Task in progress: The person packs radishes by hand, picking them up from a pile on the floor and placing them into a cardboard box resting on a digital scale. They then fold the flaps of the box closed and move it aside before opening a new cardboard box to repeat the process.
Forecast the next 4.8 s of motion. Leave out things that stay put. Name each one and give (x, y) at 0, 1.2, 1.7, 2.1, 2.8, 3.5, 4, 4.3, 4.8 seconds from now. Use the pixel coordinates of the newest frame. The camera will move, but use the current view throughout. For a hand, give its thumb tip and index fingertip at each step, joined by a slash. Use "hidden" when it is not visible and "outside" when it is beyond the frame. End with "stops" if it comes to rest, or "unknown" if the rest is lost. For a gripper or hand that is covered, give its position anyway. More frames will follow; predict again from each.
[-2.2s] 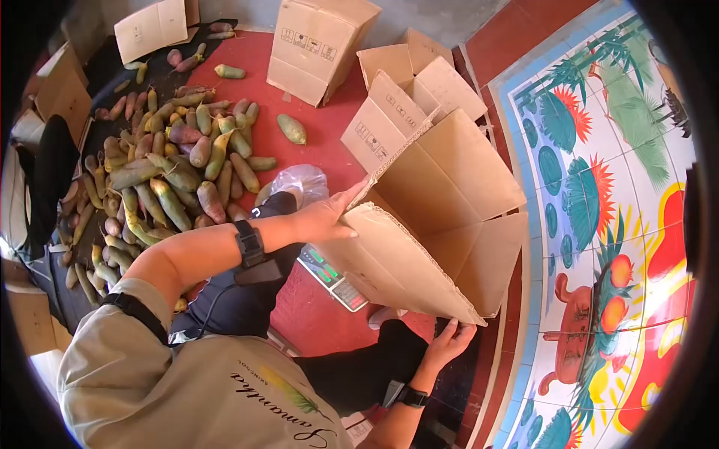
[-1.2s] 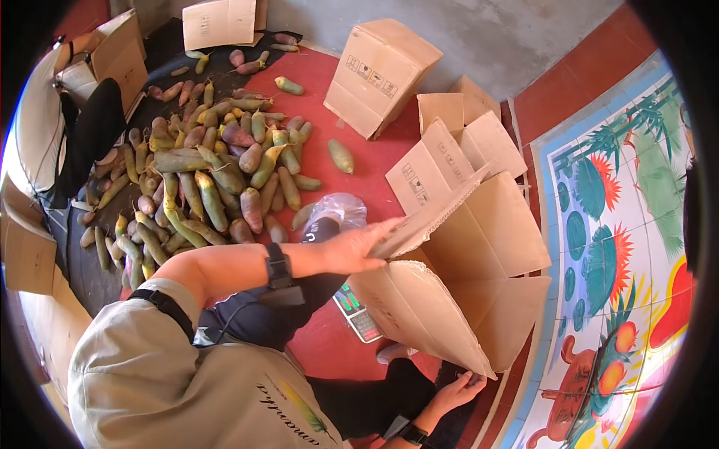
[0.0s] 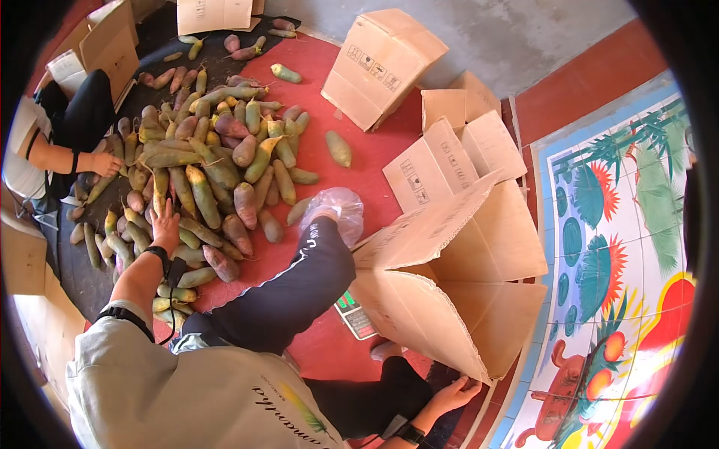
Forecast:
long olive-green radish: (200, 231) (383, 181) (486, 325) hidden hidden hidden hidden hidden hidden
long curved green radish: (167, 224) (167, 224) (167, 224) (167, 224) (167, 224) (167, 224) (167, 224) (162, 231) (155, 268)
left hand: (172, 230)/(175, 217) (313, 162)/(313, 179) (482, 292)/(470, 276) (466, 298)/(459, 285) (453, 302)/(458, 297) (189, 208)/(189, 197) (156, 206)/(161, 192) (155, 212)/(155, 206) (181, 257)/(166, 248)

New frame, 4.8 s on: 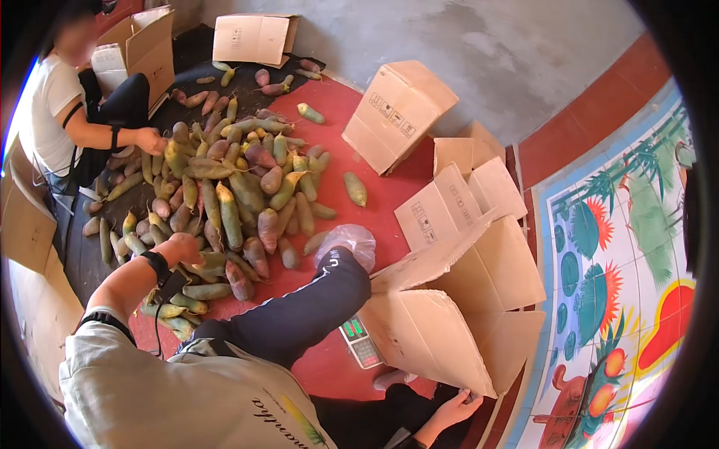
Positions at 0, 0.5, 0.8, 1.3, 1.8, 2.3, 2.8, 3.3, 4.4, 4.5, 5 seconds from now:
long curved green radish: (193, 260) (359, 253) (462, 270) (459, 304) hidden hidden hidden hidden hidden hidden hidden
large grey-green radish: (211, 260) (211, 260) (211, 260) (211, 260) (211, 260) (211, 260) (211, 260) (211, 260) (197, 270) (204, 266) (408, 215)
left hand: (203, 266)/(189, 256) (291, 223)/(277, 220) (408, 261)/(404, 246) (486, 292)/(474, 286) (462, 300)/(458, 299) (445, 288)/(453, 283) (250, 230)/(248, 227) (189, 277)/(186, 274) (196, 267)/(188, 253) (210, 256)/(200, 244) (371, 201)/(369, 194)

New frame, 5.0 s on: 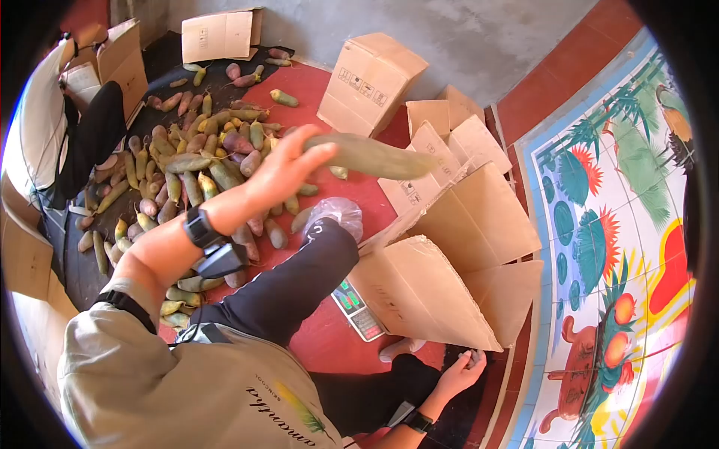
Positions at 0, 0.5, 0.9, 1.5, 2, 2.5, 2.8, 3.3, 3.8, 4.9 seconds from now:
large grey-green radish: (371, 157) (451, 253) hidden hidden hidden hidden hidden hidden hidden hidden
slender olive-green radish: (192, 190) (192, 190) (192, 190) (192, 190) (192, 190) (192, 190) (192, 190) (196, 202) (366, 146) hidden
left hand: (331, 148)/(331, 144) (446, 259)/(456, 239) (424, 271)/(446, 254) (198, 213)/(197, 212) (183, 251)/(181, 244) (207, 227)/(217, 229) (211, 220)/(212, 228) (206, 204)/(206, 218) (338, 135)/(319, 169) (467, 259)/(465, 255)

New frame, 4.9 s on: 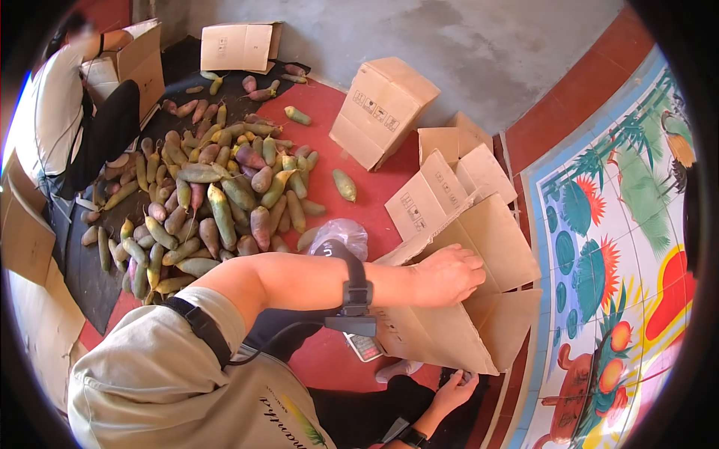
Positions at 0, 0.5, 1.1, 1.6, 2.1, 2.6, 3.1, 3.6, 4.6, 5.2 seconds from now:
green radish with yellow tip: (140, 281) (140, 281) (140, 281) (140, 281) (142, 283) (220, 210) (464, 239) (455, 285) hidden hidden
left hand: (469, 288)/(467, 284) (274, 224)/(271, 219) (162, 295)/(160, 294) (151, 298)/(146, 297) (164, 293)/(164, 297) (200, 209)/(194, 221) (444, 216)/(426, 240) (460, 277)/(450, 272) (155, 280)/(152, 282) (158, 307)/(159, 305)

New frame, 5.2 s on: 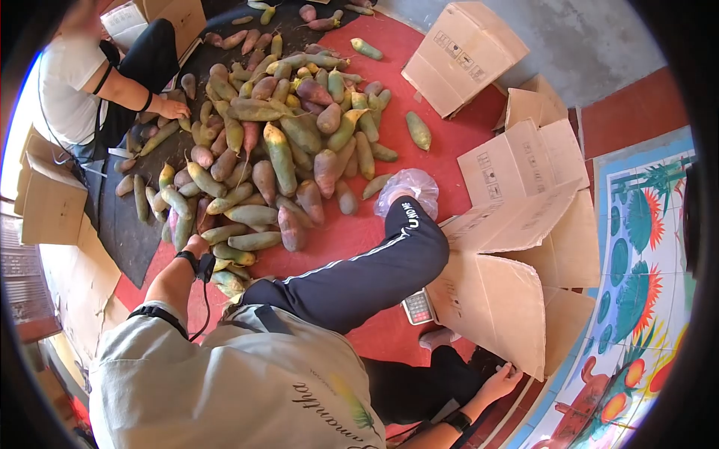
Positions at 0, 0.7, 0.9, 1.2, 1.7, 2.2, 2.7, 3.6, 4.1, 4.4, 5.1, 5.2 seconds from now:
green radish with yellow tip: (185, 228) (223, 230) (297, 228) (509, 238) (567, 244) (575, 281) (567, 315) hidden hidden hidden hidden hidden
left hand: (202, 255)/(202, 252) (226, 233)/(220, 231) (262, 199)/(255, 207) (438, 163)/(428, 174) (612, 263)/(594, 265) (604, 279)/(589, 285) (571, 304)/(562, 299) (543, 305)/(540, 297) (528, 288)/(547, 288) (408, 197)/(418, 190) (255, 232)/(252, 216) (256, 231)/(254, 214)

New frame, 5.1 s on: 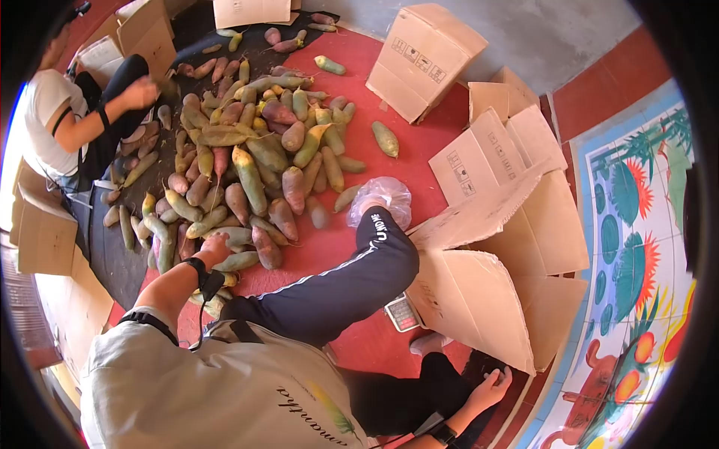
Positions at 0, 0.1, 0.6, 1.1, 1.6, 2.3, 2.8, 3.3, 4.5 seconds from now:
plump green radish with yellow tip: (235, 236) (235, 236) (235, 236) (235, 236) (243, 220) (257, 191) (350, 156) (577, 304) (540, 329)
left hand: (231, 252)/(228, 237) (232, 251)/(230, 235) (223, 199)/(212, 186) (235, 199)/(237, 203) (268, 202)/(256, 207) (256, 189)/(255, 200) (315, 165)/(326, 169) (566, 243)/(551, 252) (539, 313)/(552, 313)

